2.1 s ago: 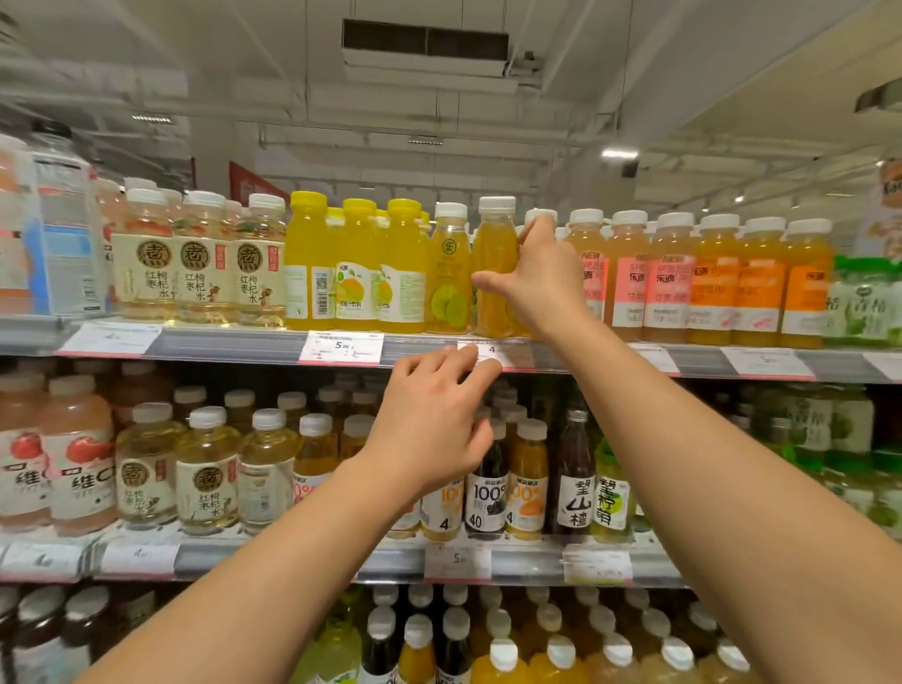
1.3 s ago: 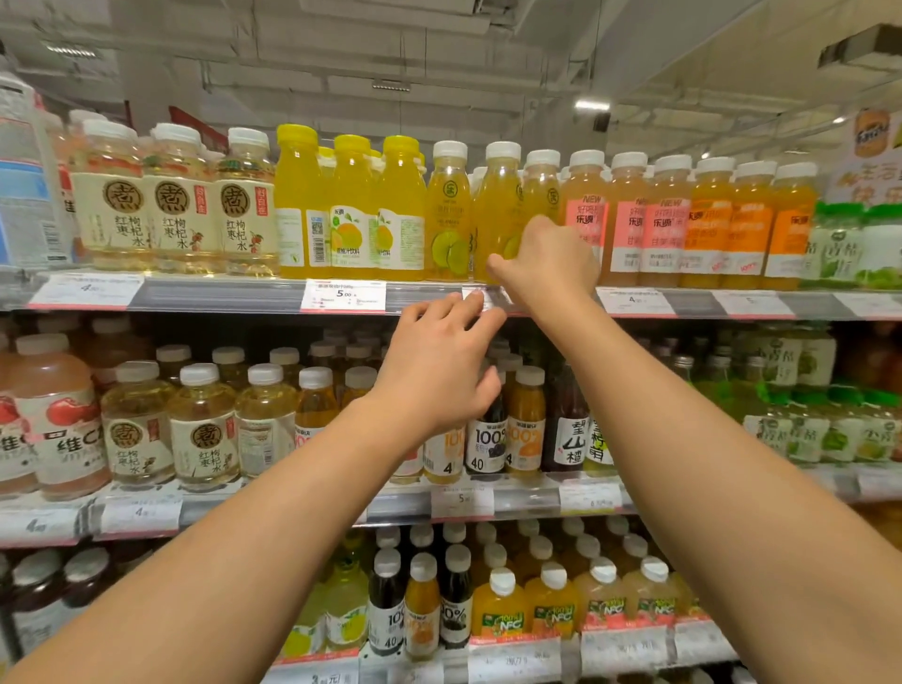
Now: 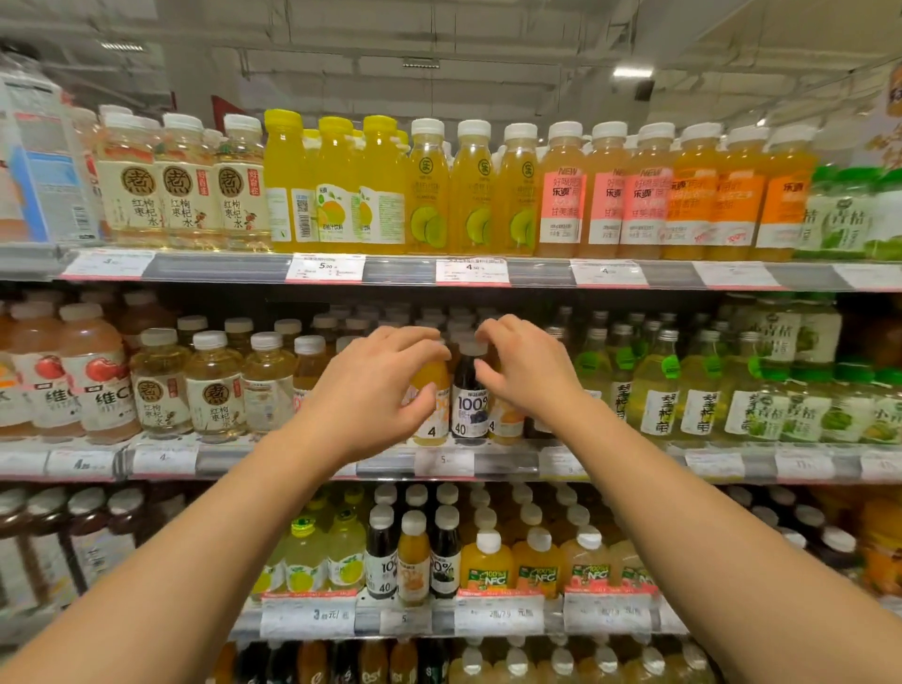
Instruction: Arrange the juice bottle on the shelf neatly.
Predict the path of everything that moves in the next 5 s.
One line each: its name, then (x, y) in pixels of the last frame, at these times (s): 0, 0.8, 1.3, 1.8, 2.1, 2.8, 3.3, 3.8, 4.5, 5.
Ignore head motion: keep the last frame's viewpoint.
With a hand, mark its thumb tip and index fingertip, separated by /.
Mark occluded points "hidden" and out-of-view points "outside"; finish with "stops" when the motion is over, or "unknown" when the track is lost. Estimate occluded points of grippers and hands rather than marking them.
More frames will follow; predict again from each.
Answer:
dark grape juice bottle with white cap: (471, 395) (473, 396) (490, 411) (522, 461) (530, 511) (437, 558) (415, 560) stops
orange juice bottle with white cap: (413, 558) (413, 558) (414, 561) (415, 563) (417, 564) (325, 567) (258, 596) (275, 601) (311, 597) (423, 558)
left hand: (435, 384)/(448, 349) (384, 547)/(391, 518) (423, 543)/(427, 503) (426, 544)/(426, 507) (421, 543)/(422, 516) (325, 534)/(329, 499) (252, 560)/(256, 520) (271, 565)/(276, 524) (319, 554)/(318, 521) (430, 517)/(429, 486)
right hand: (473, 359)/(477, 334) (462, 367)/(485, 349) (491, 407)/(509, 382) (532, 469)/(550, 445) (538, 509)/(553, 483) (439, 549)/(443, 520) (416, 543)/(415, 522) (413, 533)/(411, 516) (399, 540)/(400, 522) (407, 577)/(420, 524)

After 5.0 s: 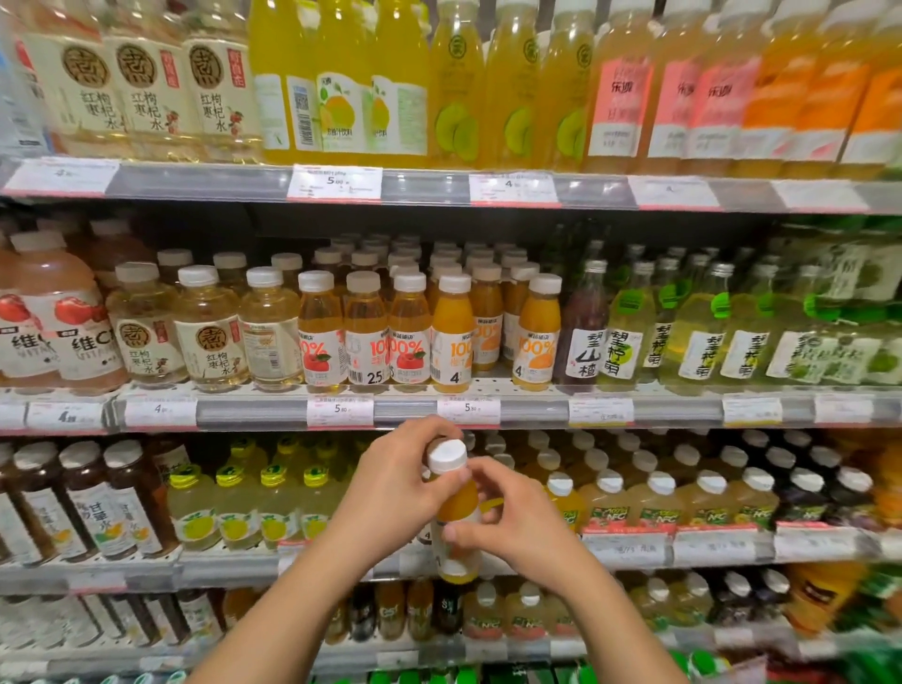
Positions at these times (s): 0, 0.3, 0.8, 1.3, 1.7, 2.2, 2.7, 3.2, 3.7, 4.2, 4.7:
orange juice bottle with white cap: (455, 511) (498, 495) (521, 358) (499, 338) stops
left hand: (465, 470)/(463, 437) (475, 446)/(473, 417) (420, 469)/(425, 417) (422, 467)/(419, 414) (422, 469)/(418, 413) (421, 469)/(417, 412) (419, 469)/(419, 411) (439, 487)/(436, 440) outside outside outside
right hand: (442, 531)/(452, 476) (484, 514)/(498, 467) (503, 372)/(533, 328) (479, 340)/(508, 308) (478, 328)/(518, 291) (479, 312)/(508, 303) (501, 306)/(515, 297) (505, 450)/(501, 423) outside/(471, 670) outside outside/(424, 667)

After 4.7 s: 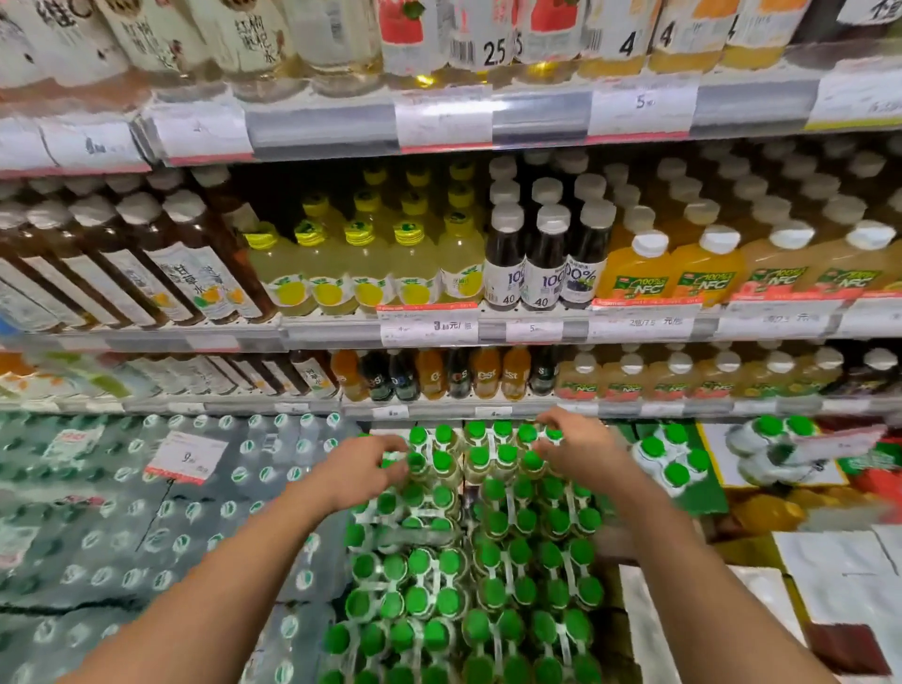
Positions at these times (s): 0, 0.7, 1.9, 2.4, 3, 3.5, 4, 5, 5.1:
small dark cola bottle: (404, 374) (402, 373) (400, 377) (376, 397) (326, 430) (313, 446) (322, 452) (423, 442) (443, 444)
small orange soda bottle: (486, 371) (486, 371) (488, 378) (471, 396) (401, 378) stops
left hand: (407, 463)/(404, 442) (397, 385)/(395, 354) (390, 379)/(405, 363) (366, 397)/(370, 381) (316, 427)/(316, 411) (303, 439)/(306, 427) (318, 437)/(317, 426) (400, 420)/(403, 407) (392, 410)/(391, 387)
right hand: (534, 438)/(538, 418) (483, 373)/(497, 365) (488, 377)/(493, 365) (475, 397)/(478, 380) (399, 373)/(402, 363) (392, 359)/(402, 355) (393, 382)/(397, 360) (410, 465)/(428, 434) (422, 464)/(440, 438)

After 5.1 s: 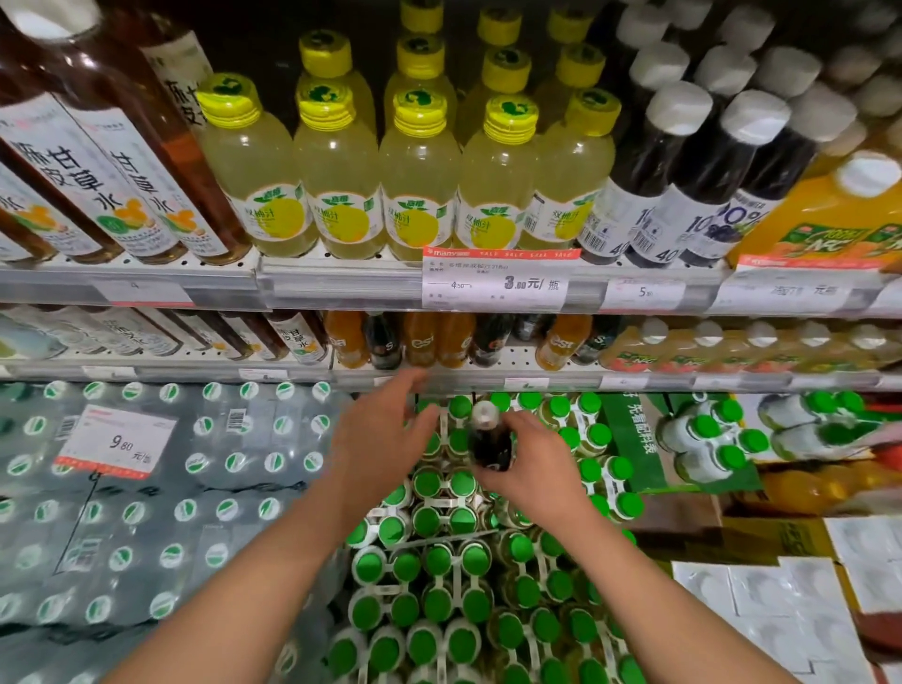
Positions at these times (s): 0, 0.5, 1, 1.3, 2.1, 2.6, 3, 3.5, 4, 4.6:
small dark cola bottle: (489, 437) (529, 474) (555, 456) (556, 413) (533, 340) (524, 340) (521, 343) (523, 341) (533, 339) (533, 339)
small dark cola bottle: (383, 340) (387, 330) (385, 342) (384, 341) (376, 351) (392, 377) (397, 372) (403, 373) (415, 374) (449, 381)
left hand: (439, 404)/(433, 368) (412, 338)/(383, 336) (394, 322)/(368, 331) (394, 327)/(372, 345) (388, 353)/(379, 338) (403, 380)/(396, 365) (407, 369)/(399, 356) (412, 367)/(403, 355) (426, 368)/(420, 356) (465, 374)/(458, 362)
right hand: (470, 469)/(488, 432) (507, 497)/(525, 447) (536, 467)/(560, 441) (537, 425)/(562, 408) (516, 353)/(549, 352) (511, 344)/(540, 345) (519, 330)/(548, 349) (530, 333)/(559, 350) (582, 328)/(596, 348) (591, 337)/(610, 339)

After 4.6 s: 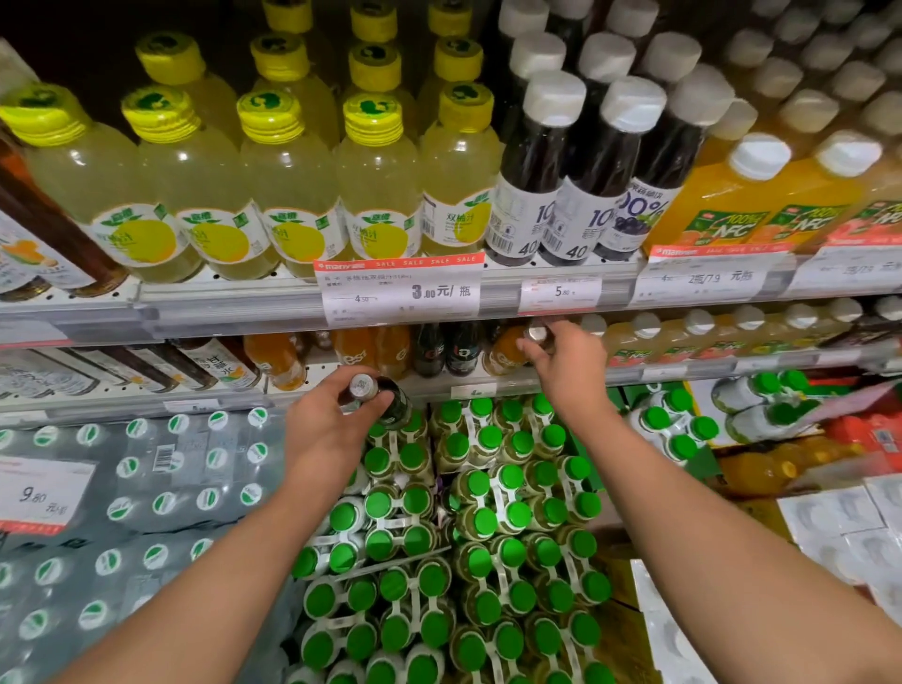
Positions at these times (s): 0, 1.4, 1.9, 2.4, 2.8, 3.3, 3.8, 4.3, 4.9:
small dark cola bottle: (379, 398) (507, 334) (514, 343) stops
small orange soda bottle: (513, 347) (648, 429) (630, 435) (570, 432) (468, 425) (326, 391) (290, 357) (297, 357) (302, 356)
left hand: (388, 390)/(379, 378) (542, 332)/(523, 343) (528, 317)/(508, 313) (459, 407)/(468, 390) (362, 482)/(375, 477) (248, 442)/(263, 435) (235, 472)/(248, 460) (249, 478)/(259, 463) (364, 415)/(368, 386)
right hand: (524, 340)/(544, 340) (644, 431)/(654, 411) (631, 436)/(641, 420) (576, 428)/(585, 409) (477, 423)/(485, 404) (337, 396)/(341, 371) (295, 351)/(310, 343) (301, 333)/(311, 321) (431, 389)/(433, 371)

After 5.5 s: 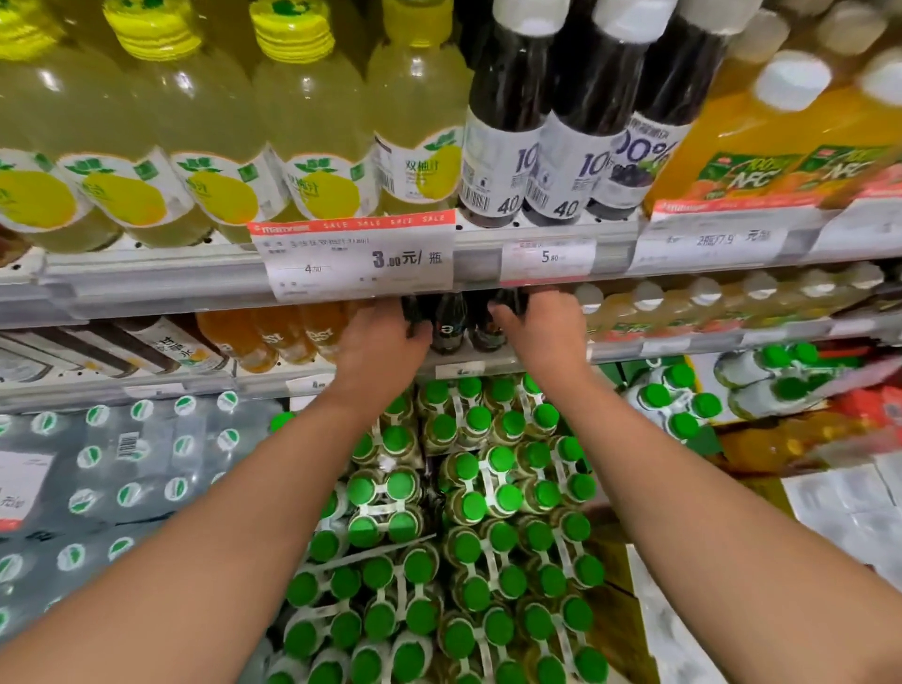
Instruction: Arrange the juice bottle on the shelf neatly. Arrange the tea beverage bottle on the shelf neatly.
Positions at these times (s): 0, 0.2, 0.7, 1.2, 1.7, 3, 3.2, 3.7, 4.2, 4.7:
left hand: (424, 321)/(403, 322) (407, 297)/(390, 291) (402, 289)/(394, 290) (402, 307)/(400, 316) (400, 300)/(404, 306) (304, 480)/(313, 429) (230, 569)/(254, 510) outside unknown
right hand: (493, 301)/(524, 314) (506, 288)/(514, 290) (494, 310)/(515, 324) (439, 334)/(460, 352) (469, 349)/(481, 358) (386, 497)/(396, 465) (352, 590)/(367, 536) outside unknown

